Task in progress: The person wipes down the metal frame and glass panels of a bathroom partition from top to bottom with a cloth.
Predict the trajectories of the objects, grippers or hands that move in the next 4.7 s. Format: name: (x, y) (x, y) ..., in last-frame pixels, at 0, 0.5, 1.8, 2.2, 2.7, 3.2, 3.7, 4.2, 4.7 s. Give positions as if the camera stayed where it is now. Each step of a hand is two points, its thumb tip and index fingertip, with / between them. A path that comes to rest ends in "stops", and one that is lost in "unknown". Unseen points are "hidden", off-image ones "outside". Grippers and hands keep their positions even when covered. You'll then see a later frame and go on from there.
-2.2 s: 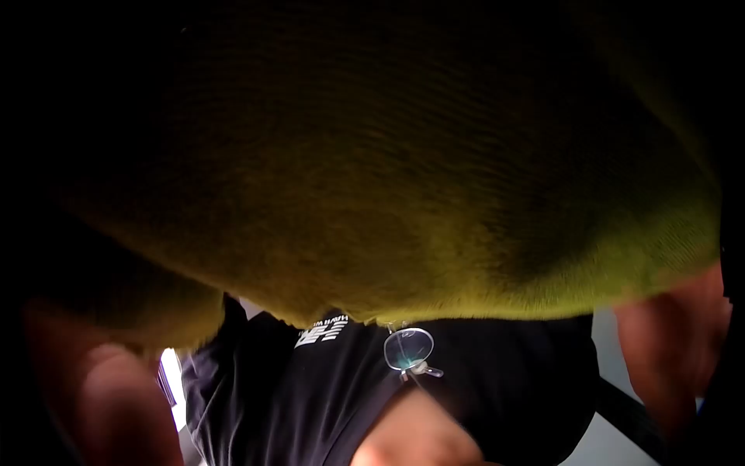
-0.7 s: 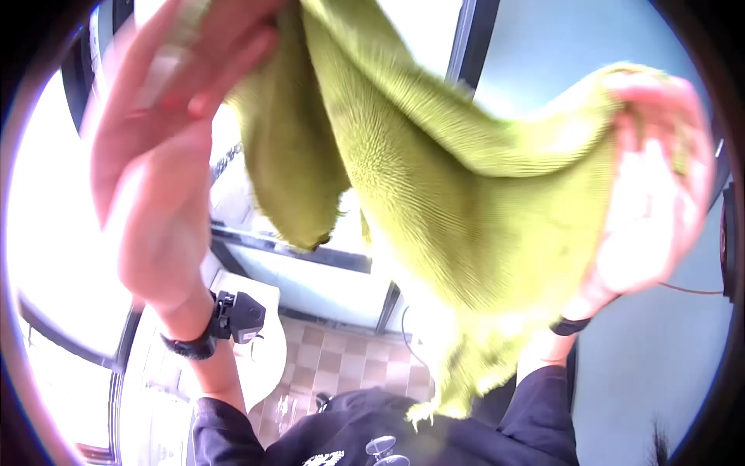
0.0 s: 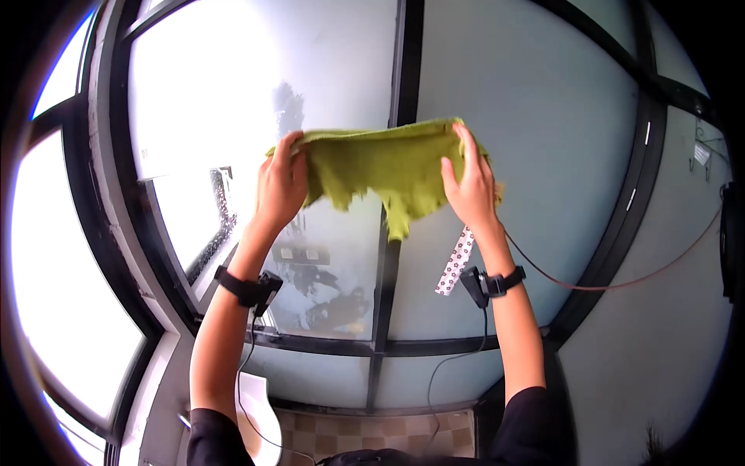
green cleaning cloth: (382, 163) (353, 209) (331, 310) (329, 269) (333, 300) (336, 334) (334, 311) (330, 277) (333, 322)
left hand: (299, 159)/(300, 137) (342, 206)/(329, 181) (334, 308)/(321, 291) (330, 267)/(319, 248) (333, 303)/(322, 288) (336, 343)/(327, 328) (332, 316)/(322, 299) (334, 274)/(318, 257) (336, 327)/(325, 312)
right hand: (449, 159)/(461, 132) (344, 215)/(366, 193) (331, 309)/(341, 298) (323, 274)/(339, 261) (329, 306)/(340, 295) (330, 340)/(339, 328) (334, 313)/(342, 300) (324, 282)/(336, 270) (332, 326)/(342, 315)

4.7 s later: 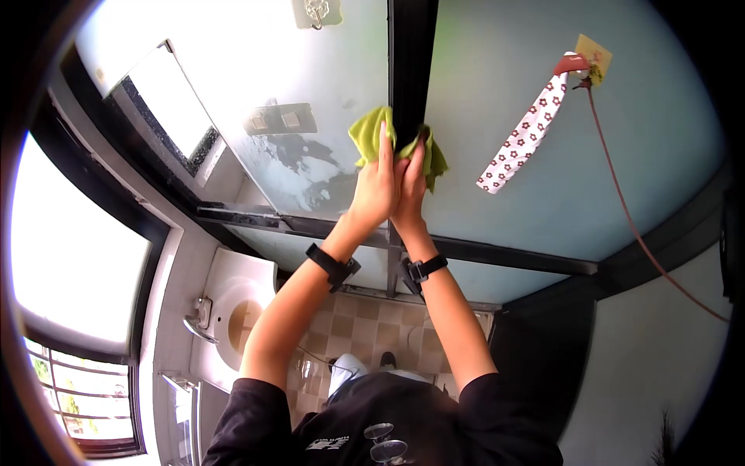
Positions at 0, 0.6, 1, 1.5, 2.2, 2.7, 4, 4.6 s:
green cleaning cloth: (398, 146) (393, 240) (391, 247) (322, 233) (278, 226) (351, 241) (298, 151) (233, 49)
left hand: (403, 160)/(378, 119) (388, 251)/(381, 226) (374, 249)/(375, 225) (300, 230)/(291, 217) (264, 230)/(253, 214) (328, 252)/(331, 227) (277, 157)/(250, 131) (228, 39)/(197, 14)
right hand: (395, 156)/(422, 130) (388, 248)/(404, 232) (385, 261)/(385, 243) (341, 247)/(348, 226) (298, 240)/(292, 218) (367, 251)/(366, 229) (327, 159)/(344, 130) (244, 49)/(247, 7)

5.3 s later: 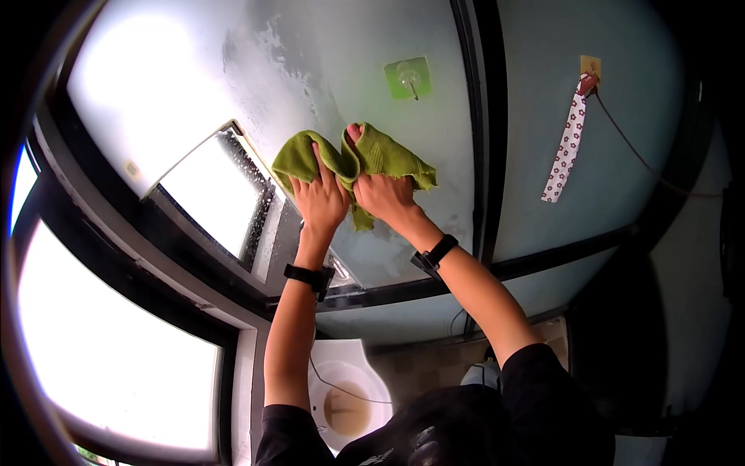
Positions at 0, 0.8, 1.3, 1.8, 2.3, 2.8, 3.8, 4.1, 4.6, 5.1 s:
green cleaning cloth: (347, 161) (356, 155) (310, 91) (381, 180) (398, 129) (404, 88) (398, 168) (359, 161) (371, 202) (382, 230)
left hand: (342, 168)/(314, 140) (351, 170)/(332, 137) (298, 99)/(263, 77) (361, 188)/(332, 157) (389, 149)/(365, 109) (402, 110)/(382, 65) (390, 178)/(354, 149) (339, 162)/(297, 143) (370, 211)/(352, 188) (381, 240)/(371, 219)
right hand: (352, 169)/(349, 136) (361, 176)/(348, 144) (315, 91)/(310, 52) (392, 165)/(399, 125) (403, 124)/(419, 85) (413, 89)/(425, 53) (413, 159)/(426, 126) (372, 157)/(378, 116) (376, 200)/(368, 182) (388, 234)/(373, 217)

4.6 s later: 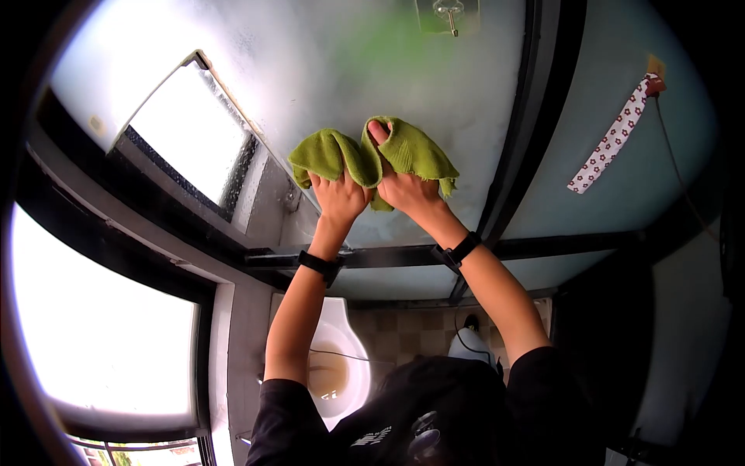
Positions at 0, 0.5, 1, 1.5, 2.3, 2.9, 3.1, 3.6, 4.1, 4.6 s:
green cleaning cloth: (370, 157) (379, 190) (368, 189) (437, 182) (380, 198) (400, 236) (420, 197) (433, 204) (433, 236) (544, 237)
left hand: (367, 167)/(348, 137) (376, 200)/(368, 175) (363, 201)/(346, 172) (417, 197)/(415, 168) (375, 211)/(373, 186) (385, 247)/(388, 227) (407, 212)/(409, 187) (422, 211)/(421, 190) (420, 254)/(426, 230) (511, 260)/(517, 228)
right hand: (376, 157)/(369, 134) (386, 196)/(370, 175) (375, 201)/(359, 177) (439, 179)/(447, 152) (389, 206)/(380, 187) (416, 235)/(396, 220) (426, 200)/(424, 175) (430, 204)/(439, 183) (450, 246)/(447, 226) (571, 233)/(577, 216)

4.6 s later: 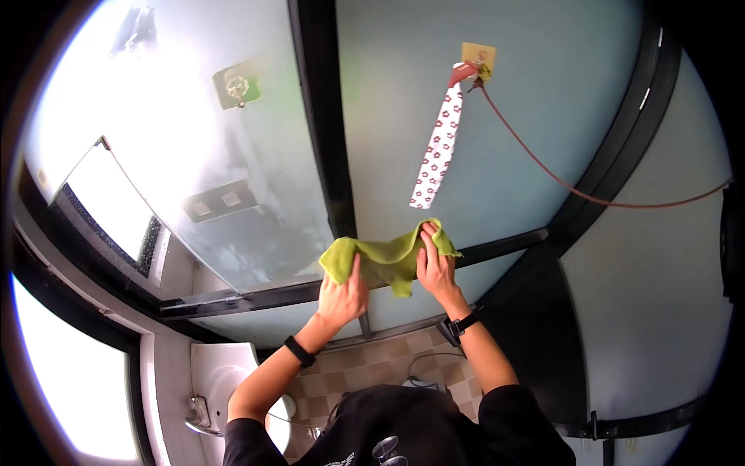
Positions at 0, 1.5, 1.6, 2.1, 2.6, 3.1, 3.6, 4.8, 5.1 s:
green cleaning cloth: (390, 255) (412, 223) (414, 216) (415, 147) (424, 162) (500, 147) (528, 143) (374, 214) (410, 212)
left hand: (362, 282)/(354, 251) (403, 230)/(388, 207) (407, 221)/(391, 197) (416, 163)/(403, 131) (423, 186)/(418, 158) (486, 174)/(484, 153) (519, 165)/(521, 145) (366, 223)/(355, 208) (406, 225)/(399, 204)
right hand: (424, 246)/(424, 228) (422, 219)/(423, 199) (422, 211)/(426, 187) (429, 163)/(429, 143) (433, 162)/(433, 139) (495, 144)/(504, 117) (526, 134)/(546, 117) (385, 215)/(378, 194) (409, 216)/(405, 193)

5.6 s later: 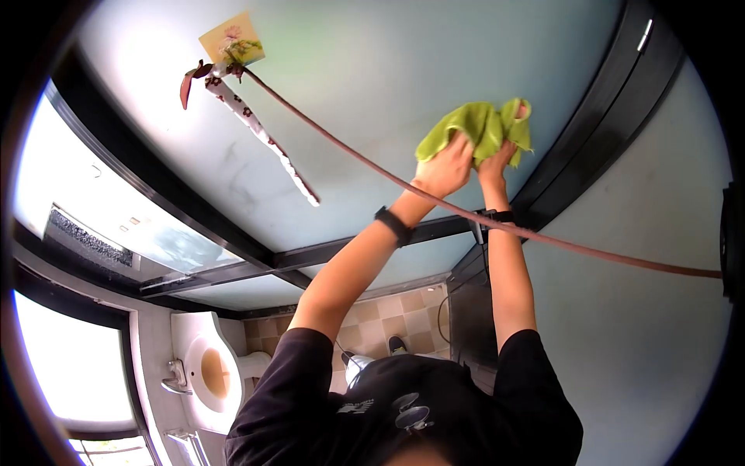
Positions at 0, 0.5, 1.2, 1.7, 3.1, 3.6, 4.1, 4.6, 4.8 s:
green cleaning cloth: (478, 129) (436, 181) (294, 216) (424, 180) (307, 250) (317, 253) (321, 253) (327, 249) (358, 237)
left hand: (465, 158)/(467, 139) (415, 201)/(417, 193) (297, 217)/(283, 201) (413, 210)/(413, 197) (278, 273)/(267, 261) (301, 264)/(284, 249) (310, 272)/(307, 260) (306, 272)/(318, 252) (336, 263)/(352, 239)
right hand: (471, 126)/(497, 107) (456, 176)/(482, 167) (293, 219)/(281, 201) (417, 179)/(426, 160) (339, 237)/(331, 224) (329, 266)/(325, 243) (330, 266)/(317, 247) (342, 260)/(332, 237) (377, 246)/(371, 221)

